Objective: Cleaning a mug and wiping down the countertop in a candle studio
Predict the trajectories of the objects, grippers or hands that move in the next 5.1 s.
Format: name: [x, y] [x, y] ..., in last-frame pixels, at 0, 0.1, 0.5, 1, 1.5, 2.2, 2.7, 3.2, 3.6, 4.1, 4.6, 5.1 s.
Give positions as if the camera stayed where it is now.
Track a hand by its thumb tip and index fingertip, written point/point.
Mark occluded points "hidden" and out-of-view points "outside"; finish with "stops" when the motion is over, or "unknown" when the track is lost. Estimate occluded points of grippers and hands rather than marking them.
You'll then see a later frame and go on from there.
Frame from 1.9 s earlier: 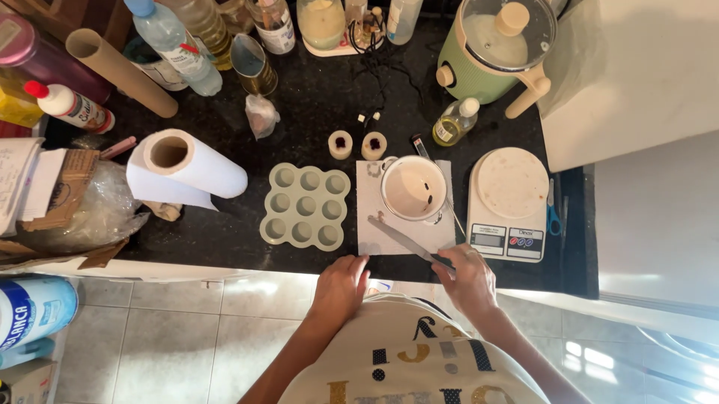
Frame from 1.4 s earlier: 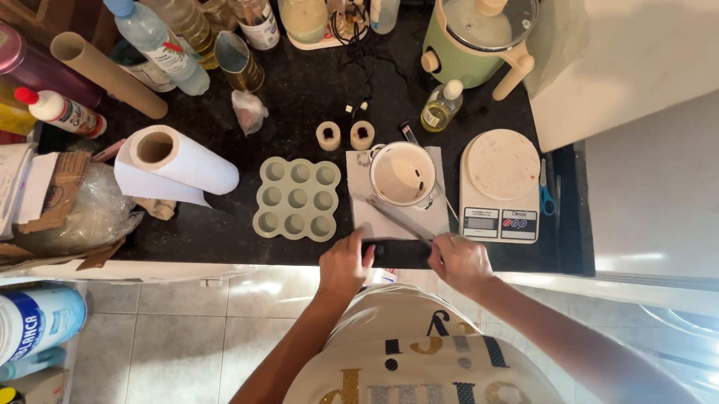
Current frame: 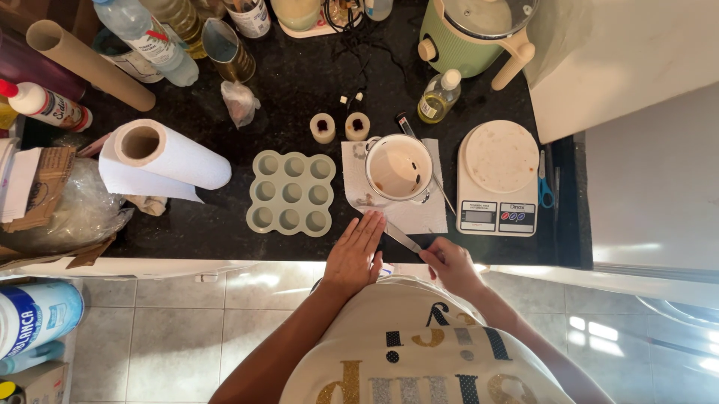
white enamel two-handled mug: [399, 168] [399, 168] [399, 168] [399, 168] [399, 168] [379, 184] [318, 154] [314, 170] [348, 180] [382, 180] [370, 180] [370, 170]
metal table knife: [407, 241] [412, 245] [458, 255] [453, 191] [425, 163] [403, 147] stops
black probe thermometer: [407, 128] [407, 128] [407, 128] [407, 128] [407, 128] [426, 139] stops
stained paper towel sheet: [404, 210] [405, 210] [405, 212] [389, 234] [389, 234] [389, 234] [395, 203] [403, 197] [408, 208] [390, 203] [378, 207] [393, 195]
left hand: [382, 252]/[386, 219] [381, 252]/[385, 219] [381, 251]/[386, 220] [372, 257]/[378, 238] [341, 218]/[344, 214] [361, 172]/[359, 179] [282, 179]/[292, 189] [289, 192]/[298, 199] [324, 196]/[329, 203] [370, 202]/[362, 212] [359, 193]/[347, 204] [362, 193]/[356, 198]
right hand: [422, 255]/[427, 259] [428, 259]/[434, 264] [481, 278]/[480, 284] [452, 221]/[460, 224] [438, 200]/[443, 203] [434, 150]/[446, 146] [382, 245]/[382, 240] [401, 215]/[391, 193] [416, 196]/[415, 194] [398, 200]/[397, 189] [384, 210]/[382, 198] [390, 207]/[389, 200]

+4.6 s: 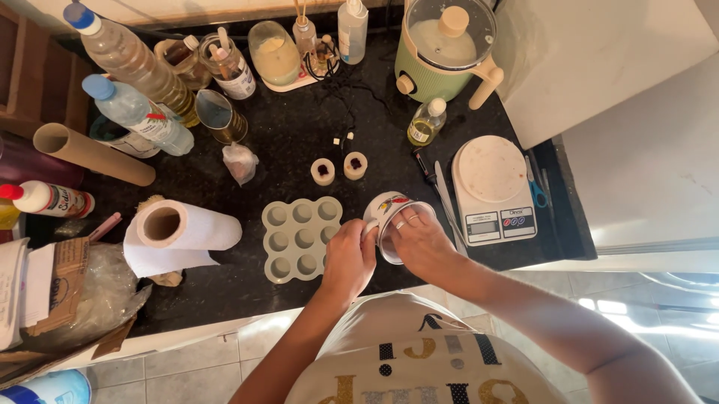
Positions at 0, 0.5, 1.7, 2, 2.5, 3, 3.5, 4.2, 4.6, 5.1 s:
white enamel two-handled mug: [398, 222] [400, 214] [403, 220] [404, 222] [397, 228] [403, 222] [408, 225] [403, 219] [398, 219] [310, 337]
stained paper towel sheet: [394, 238] [404, 222] [398, 231] [387, 263] [452, 230] [403, 219] [405, 215] [398, 225] [391, 225] [354, 316]
left hand: [375, 228]/[365, 240] [379, 229]/[373, 234] [373, 230]/[373, 235] [373, 228]/[368, 234] [358, 227]/[362, 236] [377, 227]/[373, 238] [371, 230]/[374, 238] [372, 232]/[371, 232] [368, 234]/[367, 236] [280, 371]/[302, 362]
right hand: [398, 238]/[393, 227] [401, 233]/[398, 227] [393, 219]/[385, 207] [379, 252]/[379, 230] [454, 231]/[452, 217] [423, 236]/[408, 225] [388, 224]/[390, 226] [394, 233]/[398, 234] [379, 231]/[374, 217] [382, 313]/[371, 308]

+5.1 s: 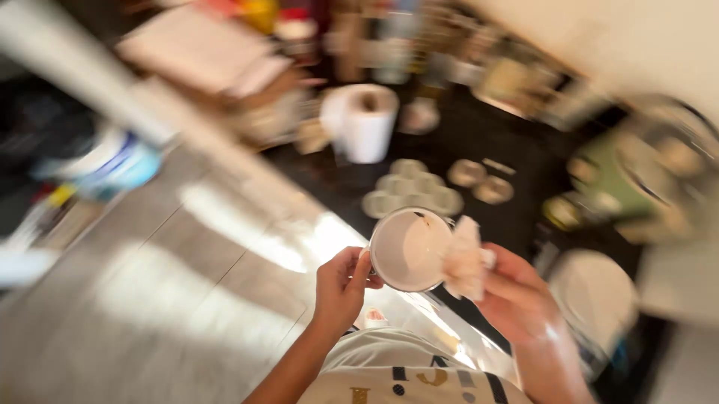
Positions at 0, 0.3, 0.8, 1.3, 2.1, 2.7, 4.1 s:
white enamel two-handled mug: [411, 249] [210, 303] outside outside [0, 248] [442, 276] [479, 251]
stained paper towel sheet: [465, 260] [306, 254] outside [11, 122] hidden hidden hidden
white paper towel roll: [362, 121] [362, 121] [362, 121] [362, 121] [362, 121] [362, 121] [375, 86]
left hand: [367, 253]/[378, 265] [187, 326]/[210, 332] outside outside outside/[10, 266] [410, 264]/[407, 273] [373, 113]/[357, 91]
right hand: [482, 279]/[477, 269] [323, 259]/[313, 248] outside [48, 142]/[40, 140] [207, 268]/[211, 267] [440, 373]/[438, 363] [429, 226]/[427, 219]

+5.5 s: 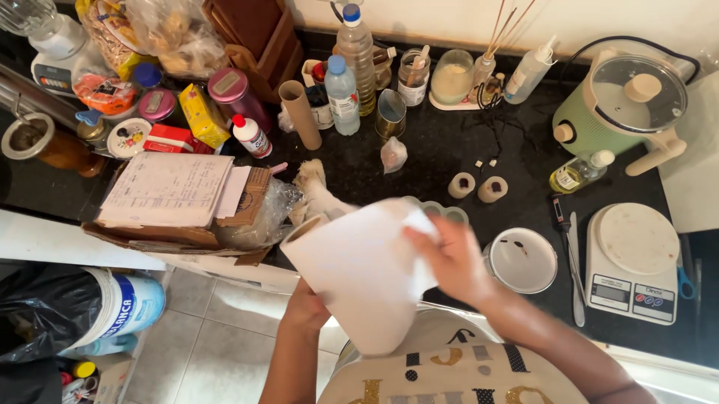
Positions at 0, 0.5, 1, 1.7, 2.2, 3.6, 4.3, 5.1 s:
white enamel two-handled mug: [521, 260] [521, 260] [521, 260] [529, 258] [543, 247] [536, 234] [533, 242] [508, 242]
white paper towel roll: [315, 241] [327, 249] [355, 162] stops
large white paper towel sheet: [368, 269] [495, 259] outside [564, 279] [596, 280] [610, 276] [615, 257] [600, 217]
left hand: [360, 304]/[351, 243] [325, 249]/[346, 241] [374, 164]/[346, 145] [482, 278]/[461, 216] [475, 238]/[479, 211] [504, 270]/[510, 272] [483, 255]/[487, 260] [488, 255]/[493, 263]
right hand: [404, 228]/[407, 235] [592, 268]/[605, 276] outside [535, 280]/[535, 272] [582, 249]/[564, 233] [587, 275]/[567, 291] [599, 232]/[585, 240] [568, 260]/[558, 239]

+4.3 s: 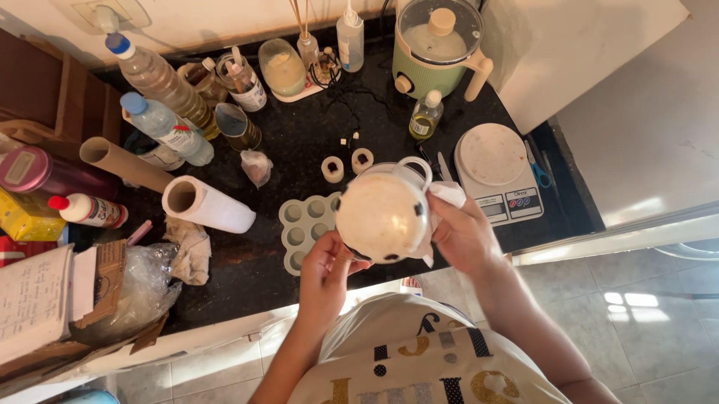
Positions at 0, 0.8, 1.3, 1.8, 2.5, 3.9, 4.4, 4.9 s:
white enamel two-handled mug: [384, 213] [372, 218] [370, 195] [362, 187] [312, 173] [344, 198] [383, 200] [384, 196]
large white paper towel sheet: [444, 202] [408, 175] [411, 220] [450, 226] [437, 226] [450, 210] [382, 256] [396, 249]
left hand: [348, 244]/[356, 246] [356, 240]/[365, 245] [356, 236]/[366, 239] [347, 229]/[355, 232] [299, 218]/[307, 219] [332, 235]/[340, 239] [365, 239]/[371, 243] [344, 228]/[345, 254]
right hand: [423, 185]/[416, 196] [396, 228]/[387, 209] [407, 257]/[406, 248] [474, 208]/[480, 188] [459, 222]/[460, 208] [482, 206]/[478, 184] [386, 264]/[383, 255] [383, 236]/[403, 246]

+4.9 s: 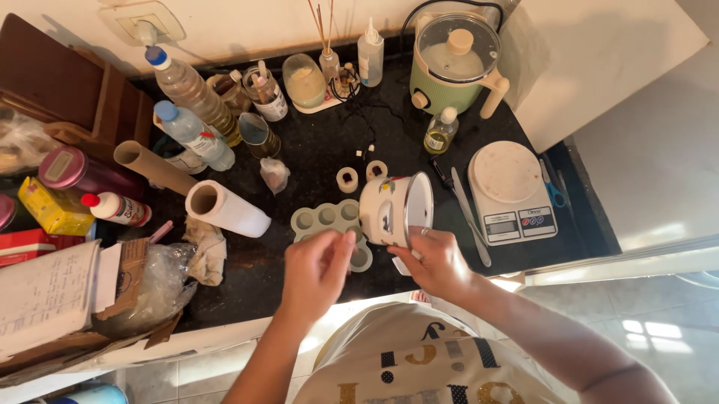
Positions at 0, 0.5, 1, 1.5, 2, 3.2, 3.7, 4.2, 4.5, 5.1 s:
white enamel two-handled mug: [395, 210] [391, 216] [391, 206] [399, 218] [407, 195] [406, 195] [398, 205] [385, 205] [391, 174] [407, 216]
large white paper towel sheet: [404, 263] [394, 253] [405, 232] [398, 234] [431, 219] [406, 215] [409, 219] [462, 209] [411, 226] [415, 226]
left hand: [355, 239]/[354, 265] [358, 212]/[354, 225] [393, 210]/[381, 228] [406, 188]/[386, 194] [420, 239]/[407, 224] [375, 204]/[384, 219] [347, 187]/[355, 213] [342, 179]/[360, 200] [353, 192]/[376, 199] [372, 219]/[379, 243]
right hand: [392, 249]/[411, 260] [390, 280]/[373, 236] [416, 214]/[392, 198] [382, 259]/[386, 262] [421, 197]/[418, 197] [413, 231]/[414, 226] [371, 275]/[374, 225] [461, 208]/[475, 188] [427, 230]/[414, 217] [403, 270]/[397, 269]

